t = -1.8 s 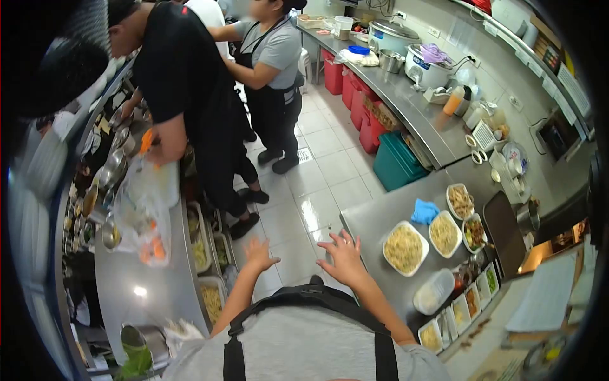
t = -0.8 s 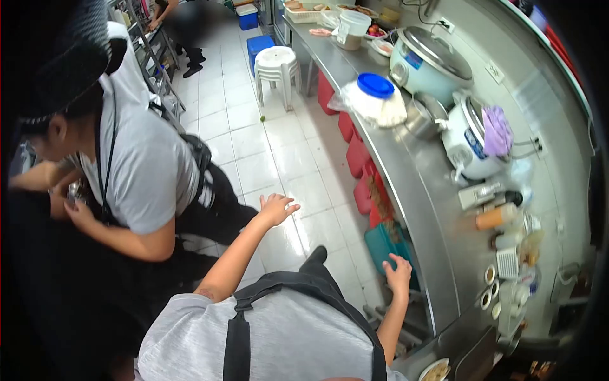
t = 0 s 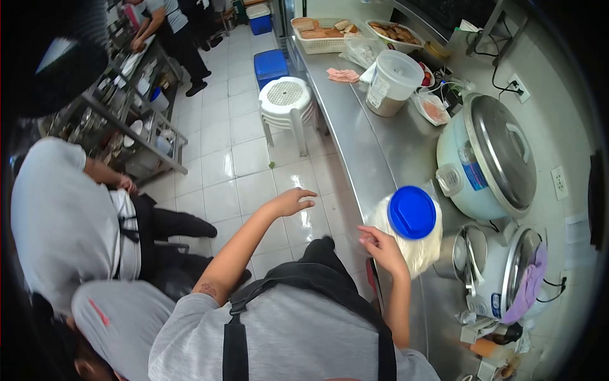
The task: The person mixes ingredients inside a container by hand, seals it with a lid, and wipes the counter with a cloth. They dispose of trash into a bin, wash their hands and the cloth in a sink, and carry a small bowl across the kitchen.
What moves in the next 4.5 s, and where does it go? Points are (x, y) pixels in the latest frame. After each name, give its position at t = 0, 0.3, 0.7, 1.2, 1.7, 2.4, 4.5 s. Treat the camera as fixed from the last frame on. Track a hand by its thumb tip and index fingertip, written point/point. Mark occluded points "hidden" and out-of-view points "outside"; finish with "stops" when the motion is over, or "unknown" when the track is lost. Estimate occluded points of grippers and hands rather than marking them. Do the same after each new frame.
pink cloth: (343, 75) (343, 75) (348, 65) (351, 144) (382, 117) (384, 152) (381, 160)
left hand: (314, 204)/(315, 196) (312, 153)/(311, 153) (285, 121)/(286, 124) (288, 90)/(291, 92) (328, 88)/(334, 93) (383, 134)/(384, 139) unknown
right hand: (362, 243)/(362, 230) (346, 141)/(347, 134) (332, 60)/(342, 59) (332, 133)/(349, 131) (378, 109)/(389, 105) (400, 148)/(399, 152) unknown

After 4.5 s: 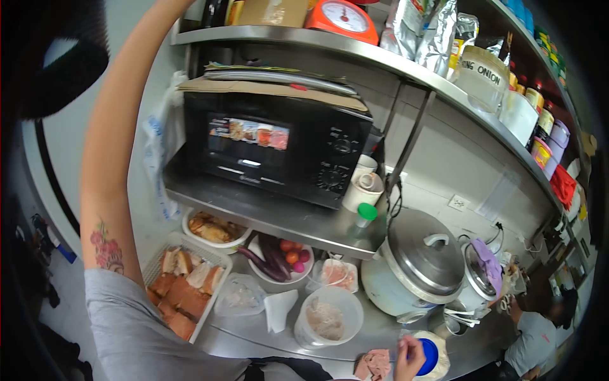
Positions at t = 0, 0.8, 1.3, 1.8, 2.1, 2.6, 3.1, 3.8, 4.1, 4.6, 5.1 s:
white paper cup: hidden (253, 346) (264, 361) (273, 361) (279, 361) (276, 363) (277, 368) (283, 360) (251, 353) (227, 342) (241, 305)
clear plastic glove: hidden (257, 350) (263, 362) (272, 364) (281, 362) (279, 364) (276, 365) (241, 367) (223, 348) (201, 341) (214, 346)

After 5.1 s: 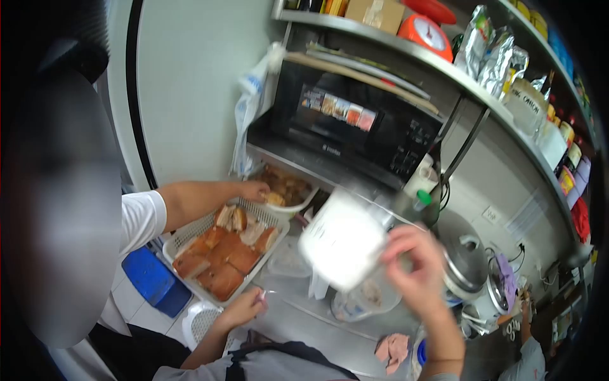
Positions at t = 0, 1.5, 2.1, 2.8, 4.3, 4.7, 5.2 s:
clear plastic glove: (266, 297) (318, 273) (332, 342) (357, 379) outside (409, 374) (417, 368)
left hand: (264, 304)/(263, 300) (303, 279)/(309, 261) (326, 334)/(332, 313) (352, 369)/(355, 376) outside outside outside
right hand: (385, 259)/(383, 252) (341, 279)/(362, 234) (356, 342)/(354, 336) outside outside/(408, 375) outside/(387, 378) (412, 375)/(415, 361)

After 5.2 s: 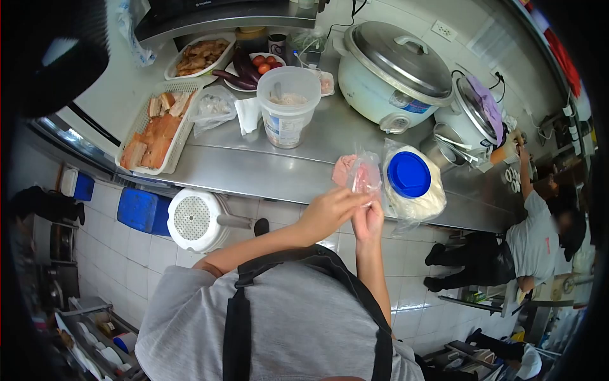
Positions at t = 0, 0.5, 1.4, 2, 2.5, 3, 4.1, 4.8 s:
clear plastic glove: (364, 178) (366, 190) (356, 194) (325, 188) (340, 112) hidden hidden hidden
left hand: (359, 214)/(372, 201) (358, 245)/(365, 243) (368, 251)/(392, 240) (345, 235)/(363, 210) (312, 193)/(335, 181) (250, 149)/(262, 136) (256, 100)/(250, 88) (263, 87)/(260, 81)
right hand: (368, 193)/(367, 173) (378, 180)/(366, 160) (384, 179)/(354, 169) (369, 173)/(331, 155) (326, 87)/(325, 88) (268, 84)/(276, 85) (291, 107)/(294, 107) (289, 91)/(292, 86)

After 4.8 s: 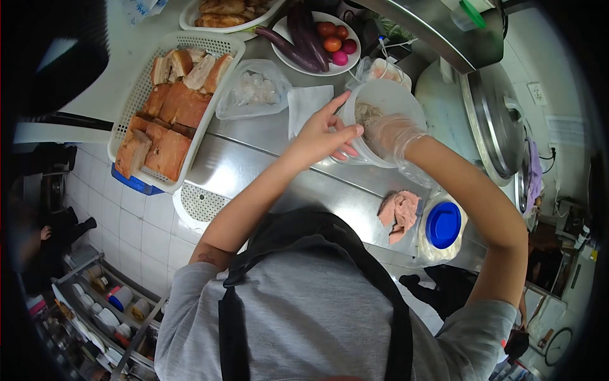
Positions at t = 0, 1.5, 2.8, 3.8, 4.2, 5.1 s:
left hand: (362, 131)/(347, 97) (360, 132)/(343, 103) (359, 131)/(339, 106) (359, 131)/(344, 106) stops
right hand: (372, 110)/(376, 101) (373, 105)/(375, 96) (371, 94)/(375, 90) (371, 95)/(372, 88) (363, 98)/(375, 86) (362, 100)/(377, 85)

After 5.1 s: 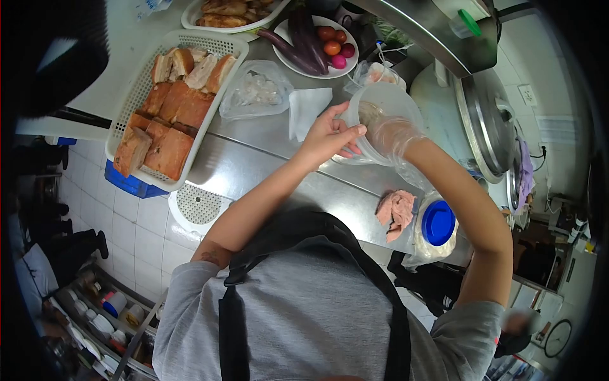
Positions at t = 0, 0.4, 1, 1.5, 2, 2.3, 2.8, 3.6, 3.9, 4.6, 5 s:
translucent plastic tub: (380, 125) (380, 124) (378, 125) (379, 124) (369, 132) stops
left hand: (362, 129)/(348, 107) (362, 130)/(348, 108) (362, 130)/(346, 108) (363, 130)/(346, 109) (273, 147)/(273, 136) (263, 161)/(261, 149) (263, 165)/(260, 153) (263, 165)/(261, 154) stops
right hand: (364, 102)/(377, 87) (371, 99)/(373, 91) (368, 108)/(370, 98) (368, 101)/(374, 91) (384, 132)/(383, 129) (366, 121)/(366, 119) (384, 140)/(385, 137) (375, 128)/(370, 126) (377, 143)/(372, 139) (390, 137)/(388, 134) (382, 123)/(381, 119)

